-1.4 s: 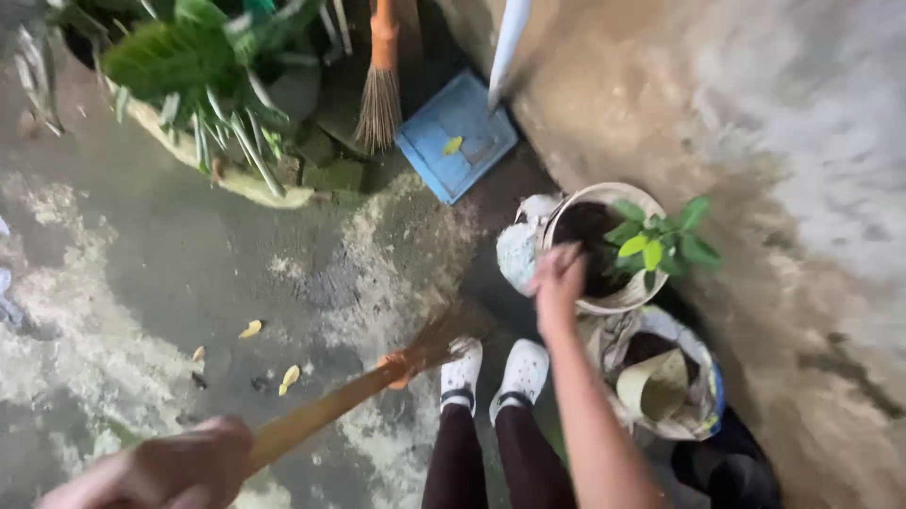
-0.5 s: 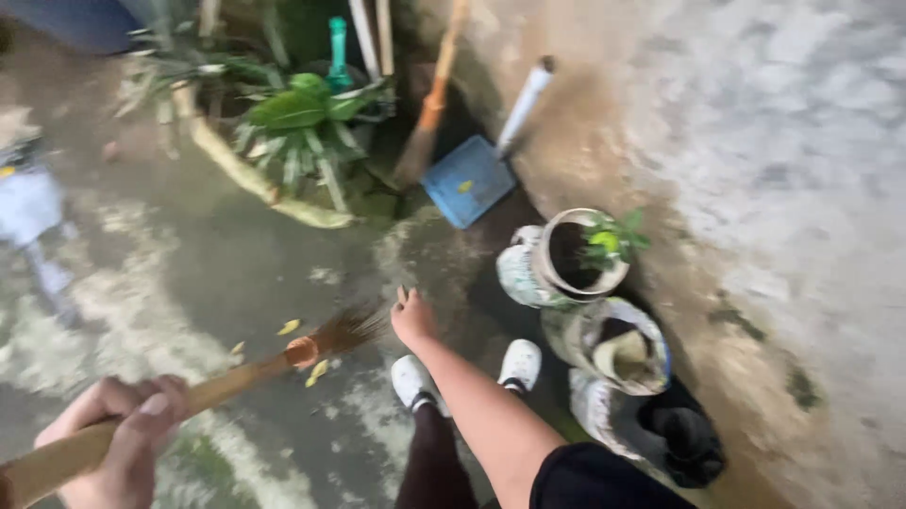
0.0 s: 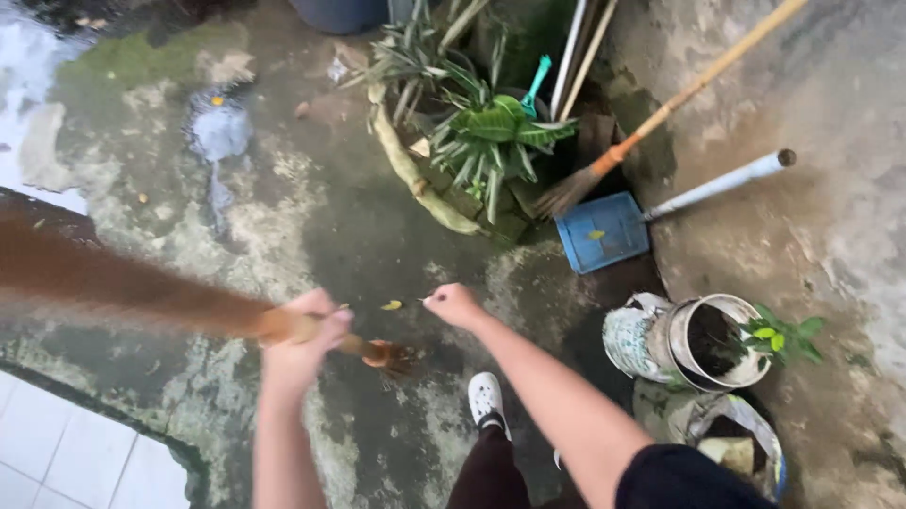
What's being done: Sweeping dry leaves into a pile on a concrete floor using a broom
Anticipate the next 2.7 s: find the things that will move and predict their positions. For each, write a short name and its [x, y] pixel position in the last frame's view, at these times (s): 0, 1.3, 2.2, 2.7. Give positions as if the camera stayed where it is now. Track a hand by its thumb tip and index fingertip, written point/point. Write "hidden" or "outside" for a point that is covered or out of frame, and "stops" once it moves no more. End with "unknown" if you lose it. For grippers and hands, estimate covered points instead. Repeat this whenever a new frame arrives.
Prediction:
stick broom with orange-wrapped wooden handle: [276, 325] [799, 308] [708, 302] [633, 287]
left hand: [349, 313]/[334, 332] [746, 309]/[746, 307] [692, 292]/[680, 293] [630, 274]/[619, 279]
right hand: [426, 302]/[430, 302] outside outside [758, 387]/[755, 384]

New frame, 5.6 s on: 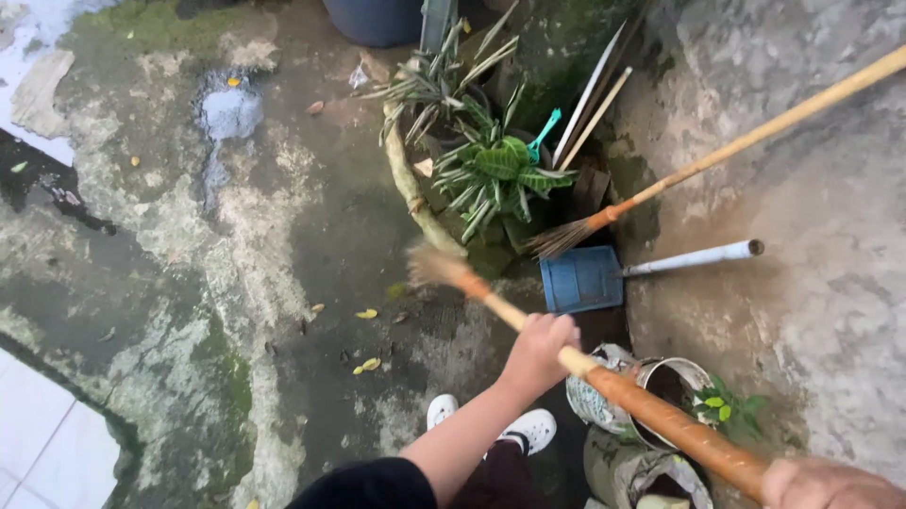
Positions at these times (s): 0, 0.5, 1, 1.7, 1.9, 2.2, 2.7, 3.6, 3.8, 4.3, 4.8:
stick broom with orange-wrapped wooden handle: [587, 369] [534, 341] [472, 350] [363, 365] [362, 357] [344, 363] [359, 374] outside outside outside outside
oval yellow leaf: hidden hidden hidden outside outside outside outside outside outside [276, 400] [276, 400]
pointed yellow leaf: hidden hidden hidden outside outside outside outside outside outside [243, 449] [243, 449]
left hand: [576, 339]/[566, 345] [539, 327]/[518, 333] [464, 355]/[466, 354] [389, 349]/[381, 350] [379, 326]/[375, 331] [363, 321]/[355, 325] [368, 331]/[353, 322] outside outside outside outside

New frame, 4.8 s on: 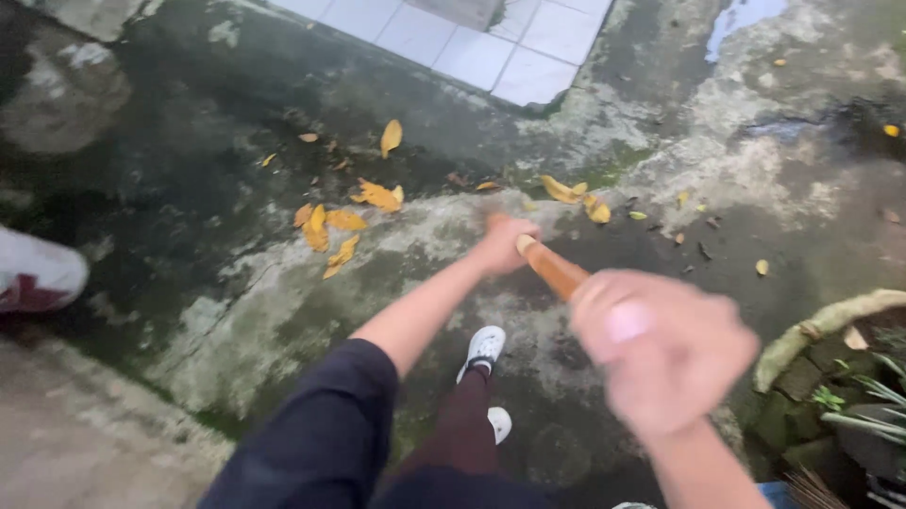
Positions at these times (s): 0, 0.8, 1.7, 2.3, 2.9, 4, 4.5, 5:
stick broom with orange-wrapped wooden handle: [529, 249] [340, 254] [292, 196] [260, 92] [312, 5] outside [220, 30] outside
orange-brown leaf: hidden hidden hidden outside outside [509, 131] stops
large golden leaf: [379, 195] [379, 195] [270, 141] [429, 193] [507, 218] stops
left hand: [537, 257]/[535, 246] [383, 267]/[389, 259] [353, 231]/[351, 228] [312, 156]/[315, 147] [385, 83]/[380, 86] [240, 23]/[241, 27] [297, 112]/[299, 110] [253, 29]/[254, 38]
right hand: [613, 302]/[588, 369] [297, 217]/[292, 255] [213, 140]/[202, 153] outside/[231, 11] outside outside outside outside

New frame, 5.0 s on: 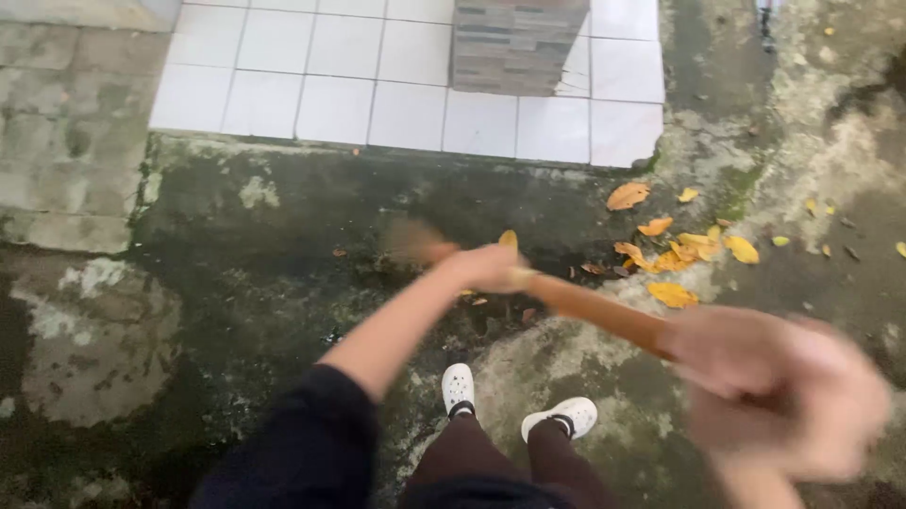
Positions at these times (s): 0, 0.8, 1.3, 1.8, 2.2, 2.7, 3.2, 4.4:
stick broom with orange-wrapped wooden handle: [532, 283] [579, 292] [529, 324] [757, 337] [654, 366] [898, 370] [735, 368] outside
oval yellow leaf: [508, 242] [508, 242] [508, 242] [721, 250] [811, 277] outside [666, 219] [666, 219]
left hand: [521, 284]/[515, 288] [579, 297]/[572, 294] [523, 336]/[516, 328] [719, 334]/[717, 336] [607, 345]/[608, 354] [809, 352]/[812, 355] [671, 344]/[667, 355] [875, 350]/[859, 354]
right hand: [697, 346]/[737, 391] [671, 363]/[627, 366] [690, 349]/[665, 383] outside [899, 416]/[892, 457] outside outside outside

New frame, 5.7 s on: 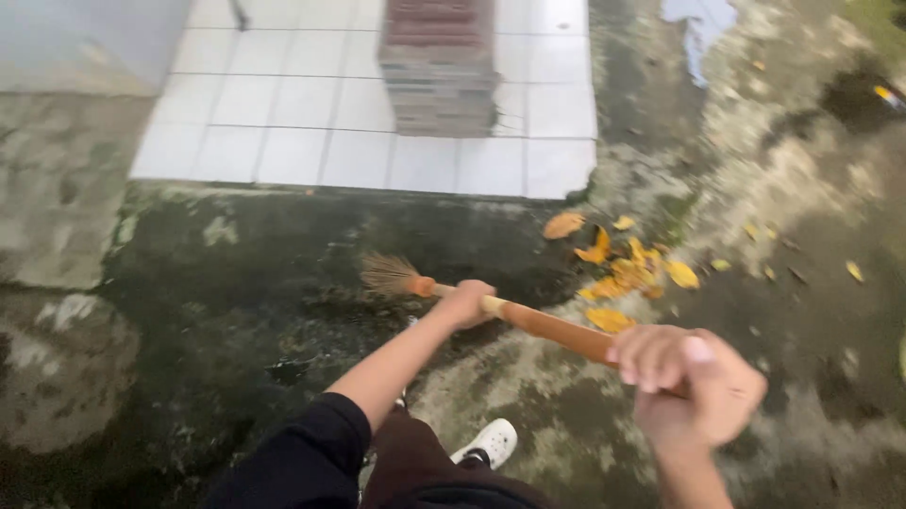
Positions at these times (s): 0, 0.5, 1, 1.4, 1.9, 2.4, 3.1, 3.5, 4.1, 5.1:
stick broom with orange-wrapped wooden handle: [501, 308] [308, 229] [340, 187] [381, 149] [391, 198] [561, 210] [687, 256] [654, 241] [869, 211] outside
orange-brown leaf: [563, 225] [563, 225] [563, 225] [563, 225] [563, 225] [563, 225] [660, 153] [704, 204] stops
left hand: [492, 312]/[487, 313] [335, 251]/[327, 248] [383, 222]/[383, 221] [403, 183]/[393, 181] [417, 239]/[419, 235] [557, 237]/[554, 230] [669, 293]/[664, 285] [607, 273]/[612, 271] [807, 269]/[805, 258] [822, 336]/[815, 331]
right hand: [689, 350]/[660, 391] [347, 208]/[341, 245] [312, 156]/[298, 164] [400, 168]/[417, 189] [396, 164]/[385, 171] [647, 284]/[665, 301] [790, 247]/[730, 287] [889, 259]/[849, 281] outside outside

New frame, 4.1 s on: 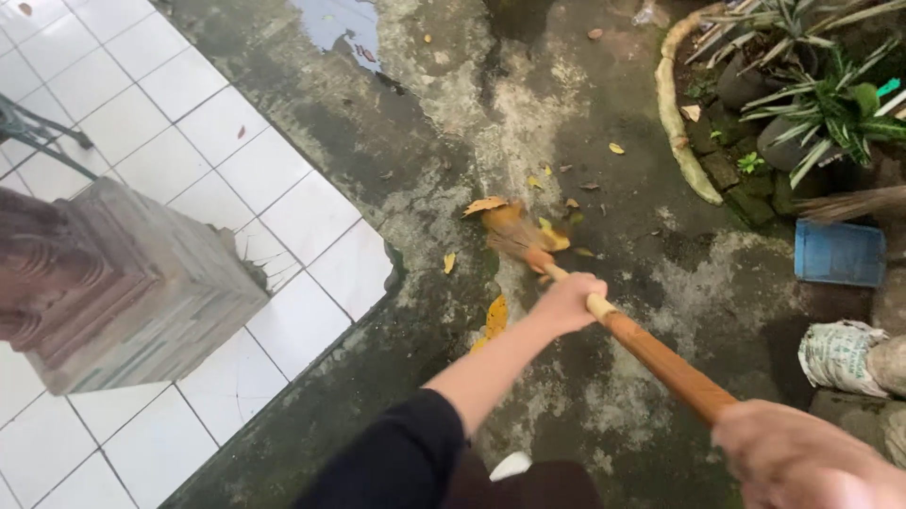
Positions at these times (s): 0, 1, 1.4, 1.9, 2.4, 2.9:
stick broom with orange-wrapped wooden handle: [606, 312] [720, 310] [717, 313] [802, 275] [849, 261] [742, 236]
large golden leaf: [495, 317] [495, 317] [591, 303] [688, 192] stops
left hand: [600, 316]/[592, 316] [650, 327]/[643, 322] [658, 326]/[649, 323] [746, 289]/[746, 285] [779, 278]/[775, 275] [676, 256]/[666, 254]
right hand: [813, 495]/outside outside outside outside outside outside

